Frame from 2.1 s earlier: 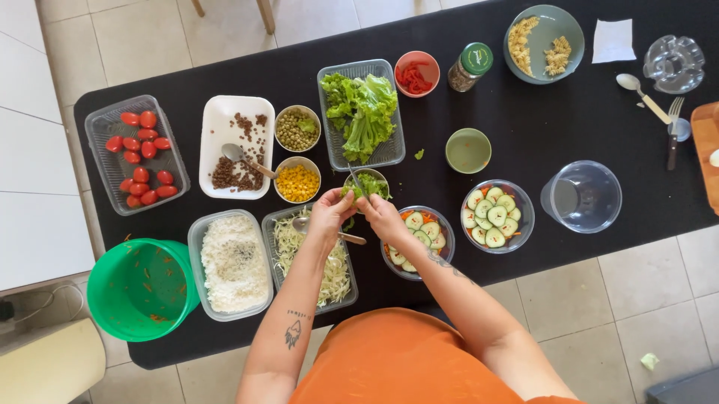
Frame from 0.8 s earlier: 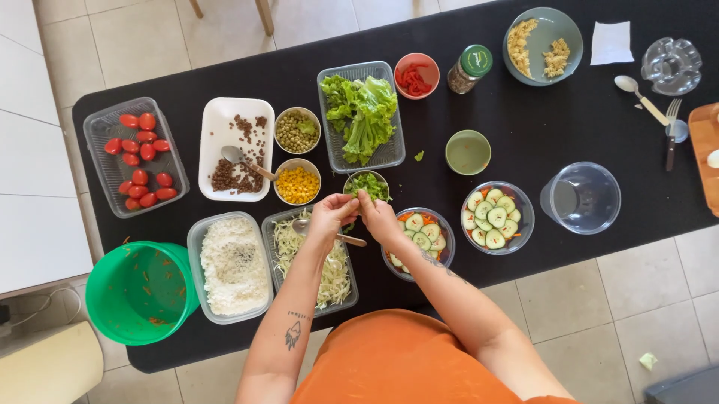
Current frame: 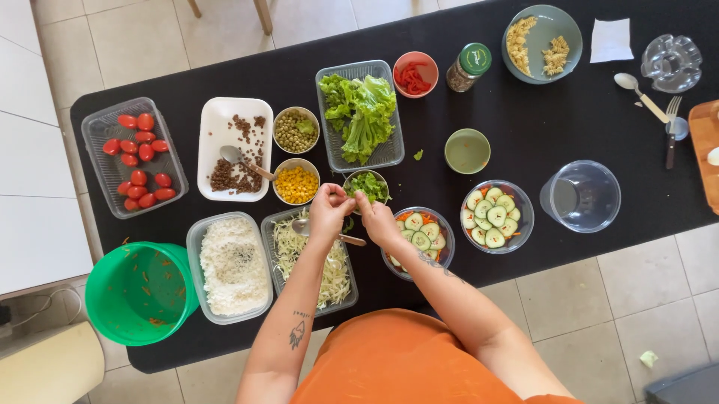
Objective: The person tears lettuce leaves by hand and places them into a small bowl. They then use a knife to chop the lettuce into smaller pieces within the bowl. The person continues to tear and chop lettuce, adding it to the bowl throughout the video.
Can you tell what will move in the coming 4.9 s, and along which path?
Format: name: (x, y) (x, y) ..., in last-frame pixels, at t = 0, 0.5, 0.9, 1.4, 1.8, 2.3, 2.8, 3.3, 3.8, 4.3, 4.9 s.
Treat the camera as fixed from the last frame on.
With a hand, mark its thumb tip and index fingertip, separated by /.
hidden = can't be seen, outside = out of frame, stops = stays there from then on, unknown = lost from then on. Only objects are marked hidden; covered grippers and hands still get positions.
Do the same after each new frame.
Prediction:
table knife with a light wooden handle: (359, 200) (358, 194) (371, 208) (383, 201) (384, 185) (421, 181) (470, 222) (499, 219) (531, 215) (560, 202) (556, 198)
small beige bowl: (366, 190) (366, 190) (366, 190) (366, 190) (366, 190) (368, 196) (428, 239) (443, 248) (483, 226) (503, 219) (501, 215)
chopped lettuce: (368, 186) (368, 186) (368, 186) (368, 186) (368, 186) (370, 200) (435, 249) (440, 283) (439, 248) (425, 237) (430, 239)
left hand: (356, 200)/(346, 193) (356, 195)/(352, 189) (351, 195)/(343, 185) (370, 193)/(366, 189) (340, 199)/(339, 182) (342, 198)/(345, 182) (401, 246)/(405, 221) (407, 282)/(394, 266) (438, 246)/(436, 232) (444, 256)/(442, 240) (445, 261)/(444, 246)
right hand: (357, 193)/(360, 224) (380, 173)/(368, 210) (389, 168)/(368, 214) (376, 176)/(389, 219) (397, 203)/(389, 184) (411, 202)/(412, 195) (454, 237)/(447, 215) (462, 268)/(465, 250) (502, 242)/(525, 212) (536, 226)/(552, 210) (535, 219)/(548, 206)

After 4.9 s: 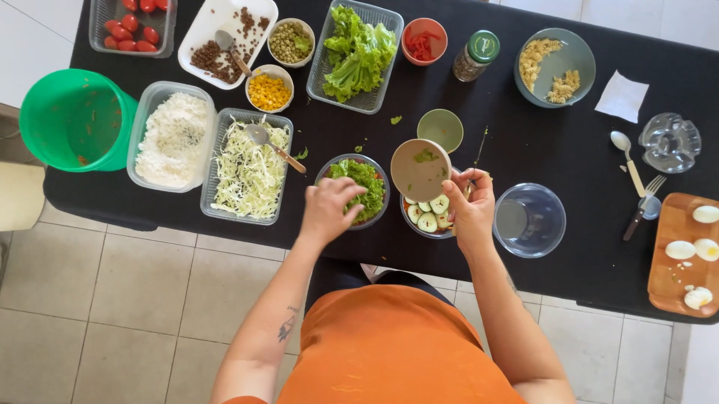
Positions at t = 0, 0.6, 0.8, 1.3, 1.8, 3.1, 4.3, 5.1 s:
table knife with a light wooden handle: (474, 171) (483, 171) (481, 172) (456, 166) (394, 91) (391, 50) (373, 46) (365, 20)
small beige bowl: (420, 169) (428, 169) (428, 170) (409, 170) (319, 123) (327, 125) stops
bunch of lettuce leaves: (358, 61) (358, 61) (358, 61) (358, 61) (358, 61) (355, 58) (361, 48) (347, 37)
left hand: (360, 208)/(364, 192) (364, 198)/(366, 181) (364, 218)/(368, 207) (356, 184)/(352, 168) (295, 121)/(296, 101) (326, 49)/(326, 48) (352, 71)/(343, 67) (329, 33)/(333, 57)
right hand: (447, 183)/(465, 178) (456, 183)/(473, 180) (456, 183)/(472, 180) (439, 175)/(448, 175) (375, 106)/(383, 105) (370, 46)/(386, 48) (357, 23)/(361, 29) (344, 14)/(349, 19)

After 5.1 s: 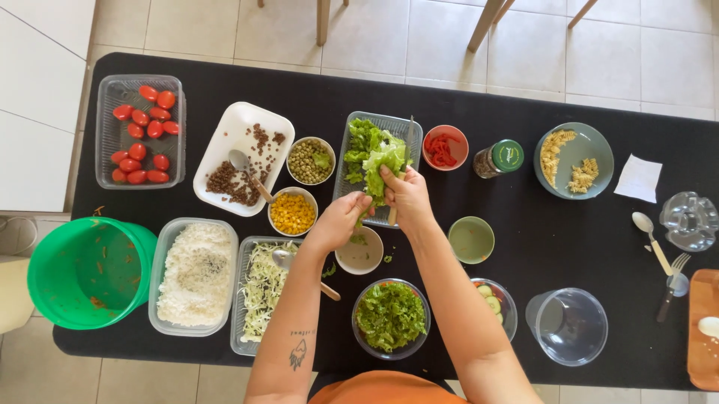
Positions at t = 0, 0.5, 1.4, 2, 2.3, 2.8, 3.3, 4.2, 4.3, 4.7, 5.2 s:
table knife with a light wooden handle: (402, 171) hidden hidden (387, 187) (392, 167) (375, 218) (418, 208) (352, 344) (352, 325) (339, 262) (321, 262)
bunch of lettuce leaves: (379, 174) (326, 206) (322, 212) (359, 190) (361, 206) (344, 209) (338, 213) (362, 324) (358, 324) (311, 273) (291, 269)
left hand: (371, 199)/(373, 213) (308, 187)/(332, 189) (323, 187)/(328, 197) (380, 190)/(375, 183) (380, 204)/(373, 186) (305, 188)/(360, 187) (349, 193)/(353, 207) (351, 339)/(340, 318) (356, 353)/(344, 330) (297, 325)/(286, 261) (284, 266)/(287, 268)
right hand: (381, 167)/(385, 169) (380, 175)/(390, 168) (383, 184)/(390, 182) (369, 206)/(371, 199) (366, 191)/(374, 174) (359, 213)/(362, 208) (382, 214)/(385, 201) (355, 367)/(352, 340) (354, 347)/(350, 328) (327, 270)/(327, 262) (304, 274)/(313, 265)

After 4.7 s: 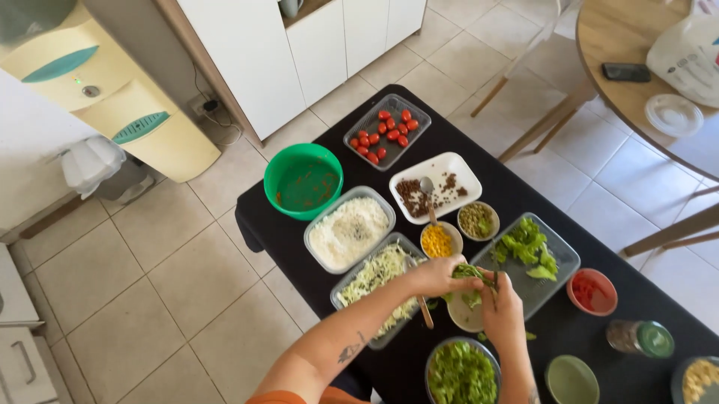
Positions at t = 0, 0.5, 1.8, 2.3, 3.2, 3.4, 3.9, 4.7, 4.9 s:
table knife with a light wooden handle: (494, 286) (482, 276) (538, 272) (486, 302) (484, 298) (476, 298) (478, 304) (521, 290) (529, 275)
clear plastic lettuce tray: (525, 267) (525, 267) (525, 267) (525, 267) (525, 267) (525, 267) (525, 267) (537, 262) (544, 249)
bunch of lettuce leaves: (470, 277) (456, 263) (460, 292) (474, 311) (474, 308) (473, 307) (453, 307) (452, 309) (456, 304)
left hand: (485, 284)/(463, 256) (476, 252)/(476, 255) (478, 301)/(465, 299) (487, 322)/(477, 316) (473, 318)/(467, 315) (476, 317)/(473, 314) (458, 314)/(453, 311) (448, 309)/(455, 309) (452, 303)/(458, 303)
right hand: (482, 285)/(482, 281) (462, 275)/(474, 274) (516, 267)/(541, 278) (481, 312)/(486, 323) (473, 311)/(486, 322) (475, 311)/(483, 323) (487, 297)/(489, 328) (527, 287)/(512, 311) (531, 276)/(515, 292)

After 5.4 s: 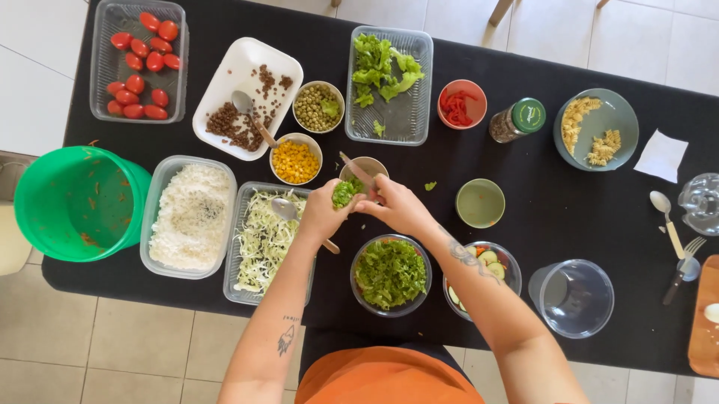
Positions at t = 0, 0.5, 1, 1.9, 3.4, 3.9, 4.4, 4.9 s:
bunch of lettuce leaves: (345, 193) (355, 190) (361, 179) (351, 196) (339, 201) (360, 186) (353, 189) (345, 198)
left hand: (358, 194)/(345, 186) (365, 200)/(360, 198) (363, 179)/(359, 188) (361, 210)/(352, 200) (350, 202)/(341, 205) (361, 197)/(352, 194) (353, 192)/(347, 189) (356, 202)/(347, 196)
right hand: (355, 207)/(372, 196) (350, 201)/(369, 196) (359, 186)/(374, 201) (343, 213)/(369, 206) (353, 195)/(373, 208) (355, 196)/(371, 200) (364, 168)/(372, 199) (349, 215)/(370, 207)

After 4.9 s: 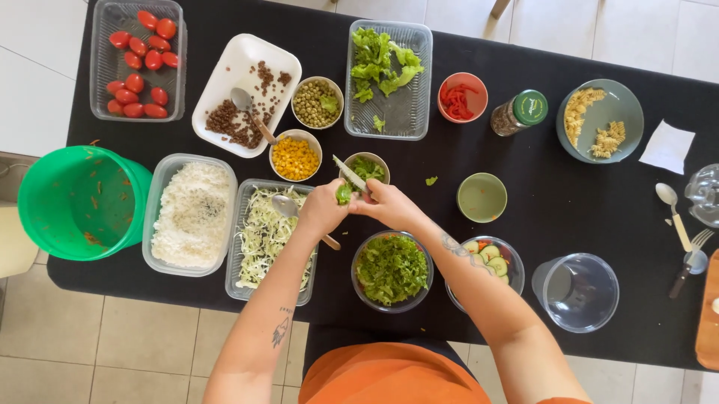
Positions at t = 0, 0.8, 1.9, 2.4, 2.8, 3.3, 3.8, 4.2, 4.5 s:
bunch of lettuce leaves: (344, 193) (359, 182) (345, 197) (356, 186) (358, 179) (350, 187) (353, 185) (359, 189) (360, 184)
left hand: (355, 197)/(346, 191) (360, 184)/(358, 187) (355, 214)/(347, 192) (357, 195)/(351, 192) (363, 187)/(353, 183) (352, 190)/(346, 190) (356, 199)/(349, 184) (352, 179)/(357, 179) (358, 180)/(355, 177)
right hand: (348, 210)/(369, 202) (357, 191)/(366, 194) (343, 219)/(368, 200) (351, 197)/(367, 189) (356, 187)/(367, 182) (361, 165)/(373, 193) (349, 196)/(366, 197) (363, 185)/(374, 189) (360, 186)/(369, 187)

